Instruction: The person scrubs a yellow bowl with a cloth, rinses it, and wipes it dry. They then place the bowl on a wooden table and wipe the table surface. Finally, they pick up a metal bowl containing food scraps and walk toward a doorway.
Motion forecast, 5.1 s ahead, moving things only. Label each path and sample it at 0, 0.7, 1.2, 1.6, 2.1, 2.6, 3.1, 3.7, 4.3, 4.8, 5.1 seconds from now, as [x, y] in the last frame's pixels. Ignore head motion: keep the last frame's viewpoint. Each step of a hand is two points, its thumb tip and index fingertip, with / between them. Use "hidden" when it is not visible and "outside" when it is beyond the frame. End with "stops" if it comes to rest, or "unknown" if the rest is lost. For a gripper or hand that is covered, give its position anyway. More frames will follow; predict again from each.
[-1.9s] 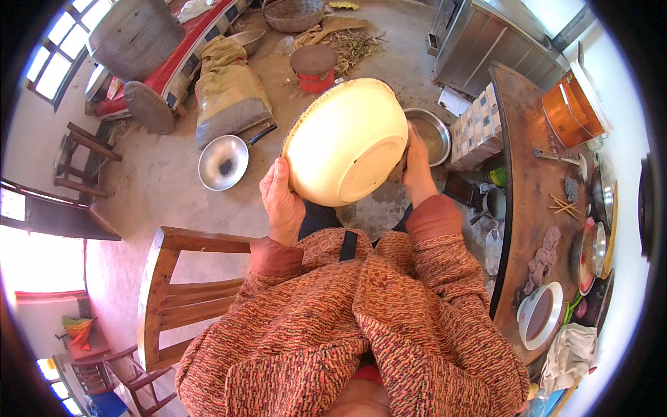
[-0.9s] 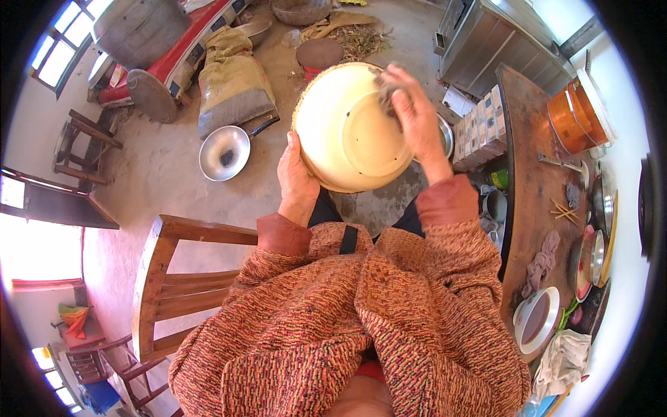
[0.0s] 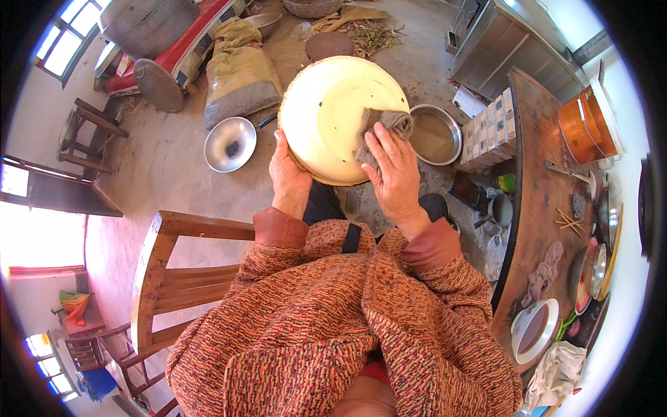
yellow enamel bowl: [344, 120] [334, 110] [340, 116] [329, 114] [330, 111] [362, 130] [405, 129] [372, 139] [377, 114] [373, 110] [374, 104]
gray-brown cloth: [384, 129] [456, 129] [389, 132] [369, 191] [439, 157] [423, 101] [338, 121] [431, 133] [413, 158] [393, 183] [397, 184]
left hand: [276, 132]/[293, 121] [262, 132]/[279, 119] [271, 133]/[288, 121] [263, 134]/[279, 122] [260, 132]/[278, 119] [301, 142]/[322, 142] [311, 154]/[327, 155] [303, 149]/[319, 157] [385, 168]/[365, 168] [387, 175]/[380, 173] [388, 179]/[384, 171]
right hand: [365, 167]/[370, 137] [494, 128]/[466, 106] [381, 164]/[390, 137] [385, 170]/[373, 177] [461, 148]/[439, 144] [425, 110]/[420, 98] [329, 162]/[323, 140] [437, 116]/[426, 109] [422, 150]/[375, 141] [410, 154]/[394, 146] [405, 162]/[400, 150]

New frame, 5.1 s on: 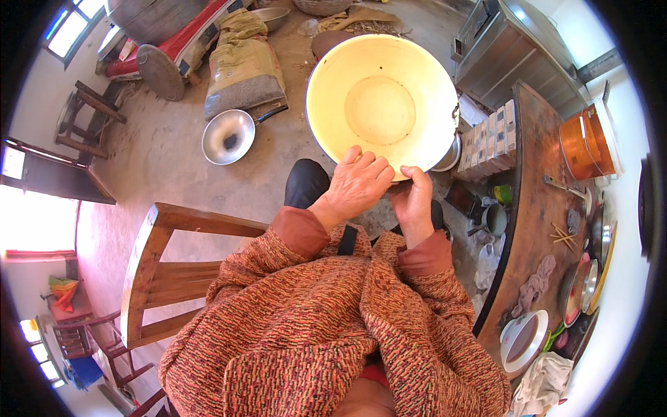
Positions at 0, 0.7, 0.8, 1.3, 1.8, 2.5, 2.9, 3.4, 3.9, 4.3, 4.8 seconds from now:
yellow enamel bowl: [381, 107] [396, 117] [391, 114] [363, 115] [386, 130] [380, 130] [377, 138] [352, 121] [354, 131] [390, 166] [388, 165]
gray-brown cloth: [397, 189] [408, 163] [410, 159] [419, 137] [349, 154] [418, 103] [386, 176] [391, 177] [415, 119] [369, 141] [381, 139]
left hand: [389, 183]/[386, 175] [354, 157]/[358, 139] [353, 158]/[354, 140] [338, 163]/[340, 146] [349, 180]/[351, 158] [341, 171]/[345, 147] [339, 175]/[338, 148] [317, 158]/[304, 125] [318, 156]/[313, 123] [331, 176]/[338, 143] [333, 178]/[342, 148]
right hand: [407, 167]/[402, 155] [450, 146]/[444, 140] [432, 151]/[429, 143] [449, 125]/[427, 113] [347, 162]/[339, 152] [428, 113]/[419, 104] [398, 187]/[396, 171] [400, 177]/[389, 168] [449, 81]/[437, 84] [379, 106]/[383, 64] [392, 111]/[399, 103]

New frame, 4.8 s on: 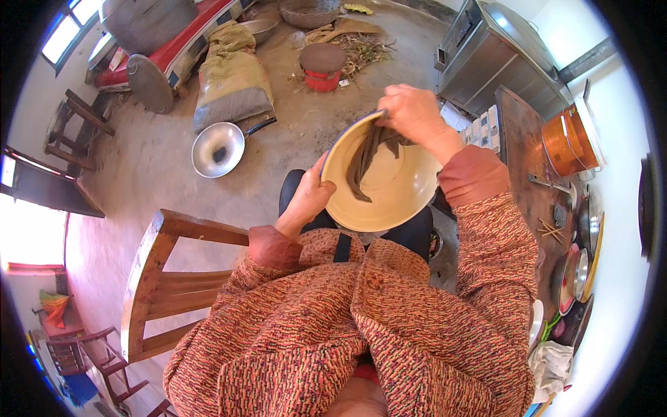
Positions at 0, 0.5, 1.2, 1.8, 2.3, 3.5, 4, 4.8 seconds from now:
yellow enamel bowl: [381, 172] [368, 134] [396, 114] [479, 164] [528, 193] [538, 204] [549, 224] [561, 221]
gray-brown cloth: [375, 148] [386, 155] [406, 160] [456, 213] [463, 255] [448, 268] [444, 267] [440, 272]
left hand: [329, 186]/[337, 158] [323, 172]/[322, 151] [356, 163]/[346, 137] [429, 160]/[436, 148] [497, 184]/[498, 179] [513, 194]/[512, 193] [526, 210]/[524, 208] [540, 209]/[539, 209]
right hand: [384, 121]/[392, 113] [401, 154]/[399, 150] [412, 173]/[417, 154] [457, 216]/[455, 206] [451, 265]/[454, 244] [446, 274]/[451, 253] [443, 274]/[449, 250] [440, 279]/[447, 255]

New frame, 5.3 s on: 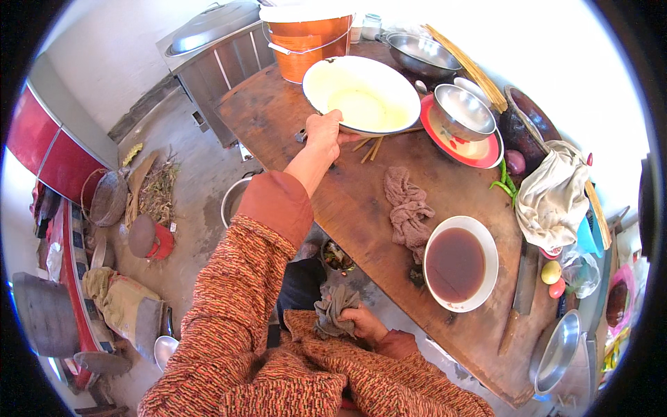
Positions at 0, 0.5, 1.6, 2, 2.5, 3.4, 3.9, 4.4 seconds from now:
yellow enamel bowl: [362, 97] [369, 93] [382, 84] stops
gray-brown cloth: [335, 311] [339, 303] [346, 308] [342, 308] [343, 313] [342, 291] [365, 187] [411, 142]
bunch of wooden chopsticks: [373, 145] [373, 145] [373, 145] [375, 132] stops
left hand: [342, 113]/[343, 112] [351, 108]/[352, 107] [354, 103]/[345, 101] [371, 156]/[360, 130] [370, 156]/[363, 133] [349, 254]/[347, 231] [287, 279]/[287, 263] [246, 307]/[247, 301]
right hand: [338, 315]/[326, 296] [343, 315]/[333, 295] [350, 313]/[341, 295] [347, 311]/[338, 295] [348, 317]/[338, 295] [351, 293]/[347, 273] [363, 192]/[371, 175] [395, 154]/[418, 156]

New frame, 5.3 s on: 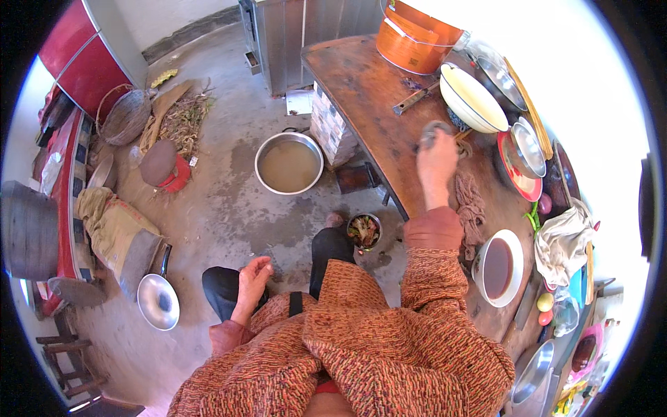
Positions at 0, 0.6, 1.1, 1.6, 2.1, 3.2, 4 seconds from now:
gray-brown cloth: [437, 136] [426, 119] [367, 108] [337, 74] [365, 83] [448, 203] [455, 167]
pink rag: [470, 211] [470, 211] [470, 211] [470, 211] [470, 211] [476, 210] [475, 160]
right hand: [428, 141]/[437, 133] [411, 123]/[417, 116] [358, 129]/[355, 109] [335, 87]/[331, 72] [356, 90]/[365, 80] [446, 205]/[467, 191] [450, 163]/[459, 150]

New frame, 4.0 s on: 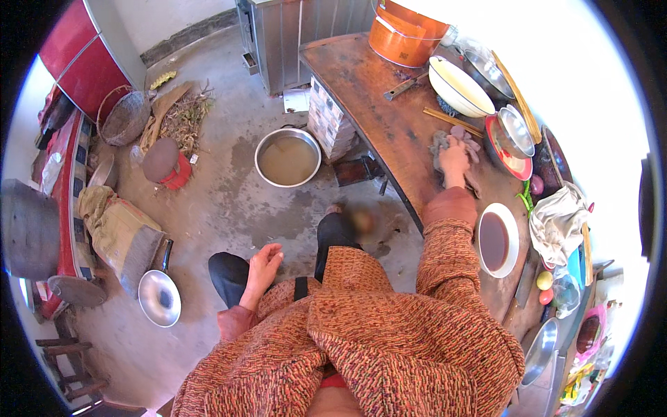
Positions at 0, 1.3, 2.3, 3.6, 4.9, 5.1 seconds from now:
gray-brown cloth: [446, 151] [402, 162] [390, 125] [391, 87] [398, 95] [398, 95]
pink rag: [465, 143] [406, 126] [355, 126] [372, 84] stops
left hand: [281, 255]/[279, 247] [272, 257]/[270, 249] [272, 257]/[270, 249] [266, 259]/[264, 252] [270, 263]/[264, 255] [262, 266]/[257, 258]
right hand: [441, 147]/[449, 135] [403, 164]/[409, 149] [396, 119]/[398, 105] [396, 95]/[398, 86] [389, 180]/[397, 159] [392, 177]/[395, 156]

